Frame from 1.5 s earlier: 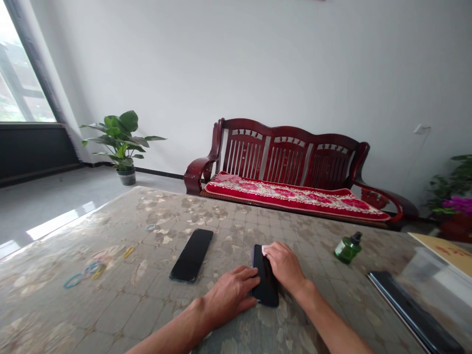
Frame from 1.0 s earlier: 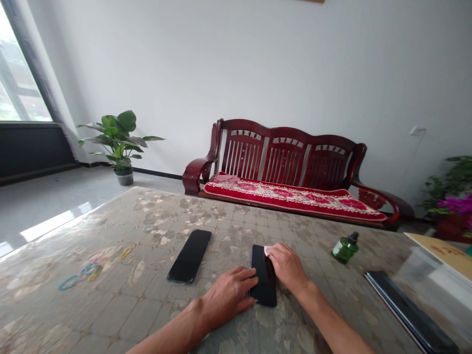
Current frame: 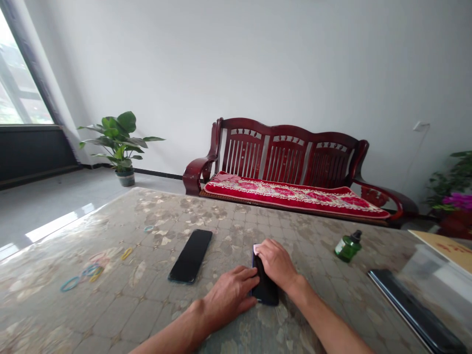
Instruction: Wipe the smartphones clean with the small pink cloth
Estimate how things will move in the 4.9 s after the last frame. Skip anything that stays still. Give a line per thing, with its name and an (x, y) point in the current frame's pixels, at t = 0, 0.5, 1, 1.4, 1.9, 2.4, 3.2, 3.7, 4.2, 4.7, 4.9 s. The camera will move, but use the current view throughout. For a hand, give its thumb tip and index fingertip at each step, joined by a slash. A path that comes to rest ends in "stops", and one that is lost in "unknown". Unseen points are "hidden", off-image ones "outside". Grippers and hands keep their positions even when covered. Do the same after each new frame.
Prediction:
purple-backed smartphone: (265, 276) (264, 276) (264, 274) (264, 272) (264, 272) (263, 272) (262, 272) (261, 269) (263, 269) (264, 272) (259, 264)
small pink cloth: (257, 249) (258, 254) (262, 262) (266, 256) (267, 250) (257, 244) (261, 266) (259, 267) (276, 250) (281, 248) (286, 246)
left hand: (255, 301)/(263, 285) (255, 300)/(263, 286) (256, 300)/(263, 286) (255, 300)/(262, 284) (255, 300)/(261, 284) (255, 299)/(260, 286) (255, 300)/(259, 287) (256, 297)/(260, 285) (241, 278)/(265, 271) (247, 271)/(268, 257) (246, 273)/(251, 254)
right hand: (262, 251)/(256, 255) (263, 256)/(256, 259) (268, 265)/(261, 268) (271, 259)/(265, 263) (270, 253)/(265, 258) (260, 247)/(256, 254) (267, 266)/(260, 270) (265, 268)/(257, 272) (279, 252)/(275, 251) (284, 249)/(280, 247) (288, 247)/(283, 245)

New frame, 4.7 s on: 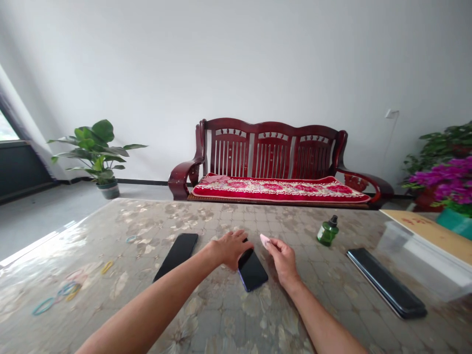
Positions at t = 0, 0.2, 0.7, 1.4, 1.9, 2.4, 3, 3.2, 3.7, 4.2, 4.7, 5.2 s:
purple-backed smartphone: (251, 266) (245, 259) (243, 273) (250, 267) (251, 265) (251, 265) (251, 263) stops
small pink cloth: (265, 241) (269, 239) (262, 242) (252, 247) (247, 243) (244, 247) (251, 240) (252, 246) (254, 241) (245, 243) (247, 243) (250, 249)
left hand: (234, 268)/(254, 252) (233, 270)/(237, 251) (235, 305)/(242, 267) (244, 292)/(246, 278) (247, 290)/(244, 282) (246, 290)/(245, 282) (245, 289)/(244, 280) (245, 290)/(244, 280) (245, 288)/(244, 278) stops
right hand: (267, 242)/(264, 240) (270, 240)/(268, 238) (263, 243)/(261, 243) (256, 251)/(249, 253) (251, 245)/(245, 249) (249, 249)/(244, 255) (255, 243)/(250, 248) (257, 248)/(250, 252) (257, 244)/(254, 251) (249, 246)/(244, 251) (251, 246)/(246, 250) (255, 249)/(250, 254)

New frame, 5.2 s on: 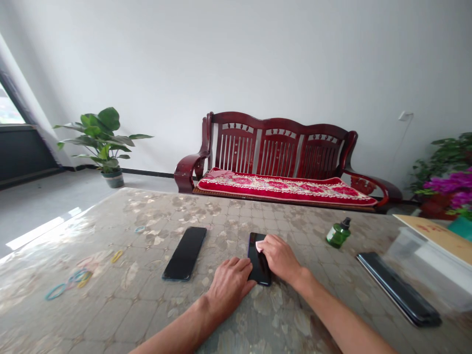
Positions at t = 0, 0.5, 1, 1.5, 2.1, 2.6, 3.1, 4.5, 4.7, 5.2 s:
purple-backed smartphone: (259, 259) (259, 259) (259, 257) (258, 260) (260, 257) (249, 251) (246, 251) stops
small pink cloth: (259, 246) (259, 251) (259, 234) (261, 233) (266, 228) (267, 222) (242, 242) (251, 236) (267, 229) (270, 240)
left hand: (253, 283)/(253, 274) (252, 282)/(254, 270) (249, 281)/(257, 269) (250, 279)/(258, 266) (248, 278)/(261, 262) (237, 257)/(238, 259) (236, 252)/(237, 255) (235, 250)/(234, 251) stops
right hand: (265, 247)/(259, 251) (263, 250)/(257, 253) (263, 234)/(258, 236) (266, 233)/(262, 235) (270, 225)/(267, 229) (272, 221)/(266, 222) (247, 245)/(241, 243) (256, 239)/(249, 236) (274, 230)/(266, 229) (272, 235)/(266, 237)

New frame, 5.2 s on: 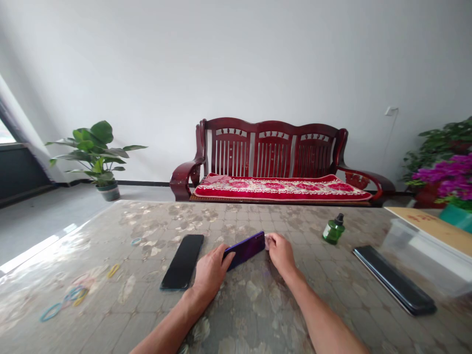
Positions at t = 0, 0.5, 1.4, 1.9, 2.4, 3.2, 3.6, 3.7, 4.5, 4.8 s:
small pink cloth: (267, 242) (265, 234) (264, 241) (265, 236) (243, 242) (259, 239) (262, 232) (264, 239) (259, 224) (253, 225)
left hand: (231, 253)/(229, 254) (231, 255)/(230, 254) (231, 251)/(234, 242) (232, 251)/(236, 247) (232, 253)/(234, 251) (232, 260)/(236, 250) (231, 258)/(234, 253) (230, 258)/(233, 253) (234, 255)/(233, 256) (233, 255)/(233, 258)
right hand: (269, 237)/(263, 239) (269, 235)/(264, 236) (267, 238)/(261, 241) (271, 236)/(265, 235) (252, 246)/(241, 240) (265, 239)/(259, 238) (266, 232)/(262, 233) (263, 234)/(260, 239) (262, 224)/(255, 222) (257, 227)/(250, 222)

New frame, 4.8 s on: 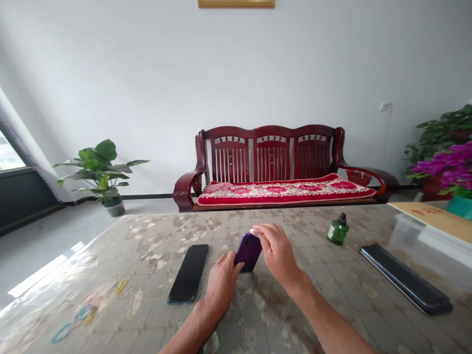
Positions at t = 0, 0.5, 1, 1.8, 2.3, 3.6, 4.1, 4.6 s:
purple-backed smartphone: (248, 254) (242, 262) (241, 259) (234, 253) (243, 263) (245, 258) stops
small pink cloth: (254, 231) (241, 244) (246, 245) (251, 246) (257, 249) (249, 251) (264, 242) (258, 243)
left hand: (239, 263)/(238, 266) (237, 254)/(238, 245) (234, 250)/(238, 244) (220, 247)/(218, 247) (228, 267)/(227, 264) (235, 263)/(235, 261) stops
right hand: (259, 233)/(252, 228) (247, 245)/(239, 242) (255, 249)/(248, 248) (256, 248)/(251, 247) (256, 249)/(254, 251) (251, 255)/(245, 258) (268, 247)/(260, 248) (261, 249)/(254, 249)

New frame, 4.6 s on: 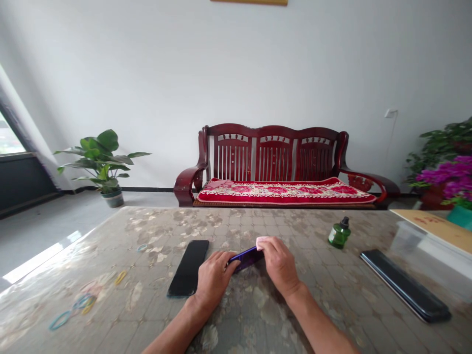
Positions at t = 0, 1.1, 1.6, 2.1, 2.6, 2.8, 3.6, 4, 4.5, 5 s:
purple-backed smartphone: (248, 258) (247, 257) (250, 256) (252, 250) (245, 252) (245, 253) (253, 269) (251, 271) stops
small pink cloth: (260, 242) (248, 251) (273, 242) (268, 234) (262, 237) (254, 241) (261, 249) (255, 258) (254, 260) (254, 286)
left hand: (236, 260)/(237, 258) (235, 258)/(236, 257) (235, 257)/(236, 256) (249, 250)/(245, 254) (247, 247)/(244, 250) (248, 247)/(246, 251) (243, 290)/(256, 281) (248, 298)/(263, 288) (249, 300)/(263, 293) (241, 304)/(248, 280)
right hand: (263, 248)/(256, 248) (253, 254)/(246, 254) (271, 244)/(270, 244) (270, 237)/(266, 235) (268, 243)/(259, 238) (263, 248)/(253, 240) (262, 249)/(260, 250) (260, 259)/(254, 258) (259, 262)/(252, 263) (261, 287)/(253, 294)

